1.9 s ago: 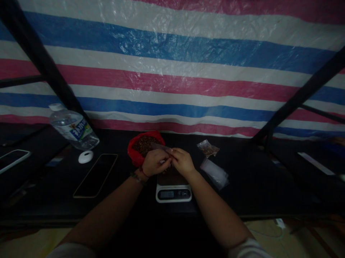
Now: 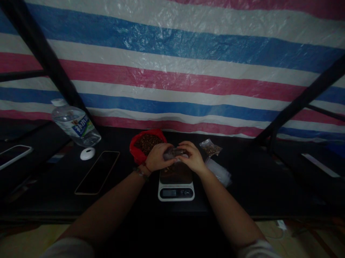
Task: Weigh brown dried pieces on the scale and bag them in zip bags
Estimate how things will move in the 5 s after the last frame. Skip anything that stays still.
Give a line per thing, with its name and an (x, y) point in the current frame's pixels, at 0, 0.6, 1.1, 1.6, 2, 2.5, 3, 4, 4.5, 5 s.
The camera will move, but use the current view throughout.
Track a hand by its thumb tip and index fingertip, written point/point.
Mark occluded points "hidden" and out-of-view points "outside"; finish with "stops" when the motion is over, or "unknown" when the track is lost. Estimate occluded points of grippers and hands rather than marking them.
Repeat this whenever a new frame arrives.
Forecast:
small clear zip bag: (169, 154) (168, 153) (158, 142) (156, 142) (158, 143) (158, 143) (158, 143) (166, 154) stops
small clear plastic cup: (181, 152) (179, 150) (193, 147) stops
portion of brown dried pieces: (168, 168) (168, 168) (168, 168) (169, 163) (170, 163) (169, 163) (175, 161) (174, 160) (174, 156) (167, 153)
left hand: (176, 160)/(174, 148) (174, 158)/(172, 147) (163, 144)/(161, 138) (162, 143)/(159, 139) (163, 143)/(161, 140) (164, 144)/(163, 141) (164, 144)/(163, 142) (169, 161)/(170, 147) (170, 162)/(171, 150) (171, 162)/(172, 150)
right hand: (177, 157)/(177, 149) (178, 155)/(177, 143) (192, 150)/(192, 143) (166, 170)/(164, 160) (169, 165)/(166, 164) (167, 166)/(164, 163) (177, 158)/(173, 159) (176, 163)/(173, 162) (176, 156)/(172, 156) (168, 156)/(168, 155)

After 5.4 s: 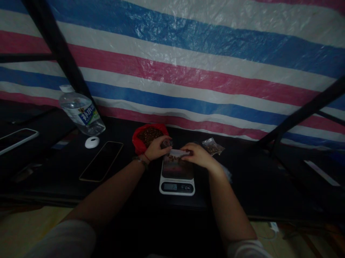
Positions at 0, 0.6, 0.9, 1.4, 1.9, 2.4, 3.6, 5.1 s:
left hand: (171, 148)/(172, 140) (171, 147)/(172, 140) (172, 149)/(173, 142) (175, 155)/(176, 144) (172, 149)/(173, 141) (174, 153)/(175, 143) (171, 145)/(171, 139) (171, 147)/(172, 140)
right hand: (183, 157)/(180, 151) (183, 159)/(179, 159) (183, 155)/(178, 155) (175, 148)/(173, 145) (178, 149)/(176, 150) (174, 146)/(172, 146) (178, 156)/(175, 156) (175, 160)/(170, 160)

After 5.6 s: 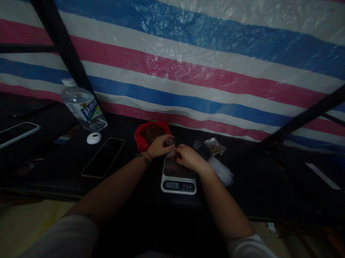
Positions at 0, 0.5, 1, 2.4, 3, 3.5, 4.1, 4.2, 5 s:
small clear zip bag: (170, 142) (171, 144) (168, 145) (169, 143) (169, 143) (169, 143) (171, 148) (171, 147) (181, 144)
portion of brown dried pieces: (169, 143) (171, 145) hidden (168, 144) (168, 144) (169, 144) (173, 146) (174, 146) (181, 150)
left hand: (173, 147)/(175, 139) (175, 149)/(176, 142) (174, 150)/(175, 142) (174, 148)/(175, 139) (174, 148)/(175, 139) (174, 148)/(176, 139) (176, 154)/(179, 145) (175, 153)/(179, 143) (180, 152)/(181, 144)
right hand: (178, 157)/(174, 157) (182, 148)/(178, 147) (171, 145)/(167, 146) (181, 144)/(176, 144) (182, 159)/(179, 155) (180, 158)/(176, 159) (174, 150)/(171, 148) (173, 150)/(172, 149) (186, 141)/(187, 134)

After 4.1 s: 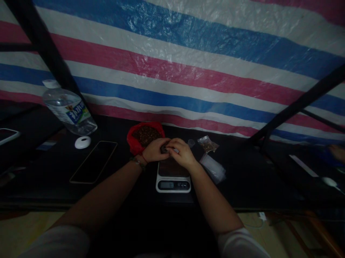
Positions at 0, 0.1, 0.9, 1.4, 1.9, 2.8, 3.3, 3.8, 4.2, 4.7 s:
small clear zip bag: (164, 148) (165, 147) (174, 144) (176, 149) (177, 152) (175, 154) (175, 155) (174, 158) (173, 159) (173, 155)
portion of brown dried pieces: (167, 146) (168, 147) (175, 150) (177, 154) (177, 156) (175, 157) (175, 158) (174, 161) (173, 162) (173, 159)
left hand: (170, 154)/(173, 144) (169, 153)/(172, 143) (174, 152)/(175, 144) (176, 154)/(174, 153) (171, 143)/(170, 143) (170, 143)/(169, 144) (172, 144)/(171, 145) (174, 146)/(173, 148) (174, 147)/(173, 149) (171, 144)/(171, 145)
right hand: (167, 150)/(165, 149) (167, 151)/(166, 149) (179, 140)/(180, 133) (181, 142)/(181, 141) (181, 142)/(181, 142) (181, 141)/(181, 144) (179, 143)/(179, 145) (175, 145)/(175, 146) (174, 146)/(173, 147) (178, 143)/(174, 145)

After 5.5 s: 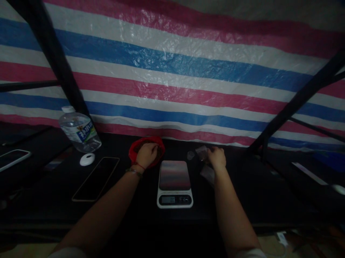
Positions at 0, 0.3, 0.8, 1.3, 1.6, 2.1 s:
left hand: (157, 148)/(159, 147) (157, 151)/(156, 146) (163, 155)/(162, 152) (157, 151)/(155, 148) (164, 158)/(162, 157) (159, 160)/(160, 160)
right hand: (208, 148)/(210, 148) (188, 154)/(191, 147) (186, 157)/(186, 150) (184, 156)/(185, 147) stops

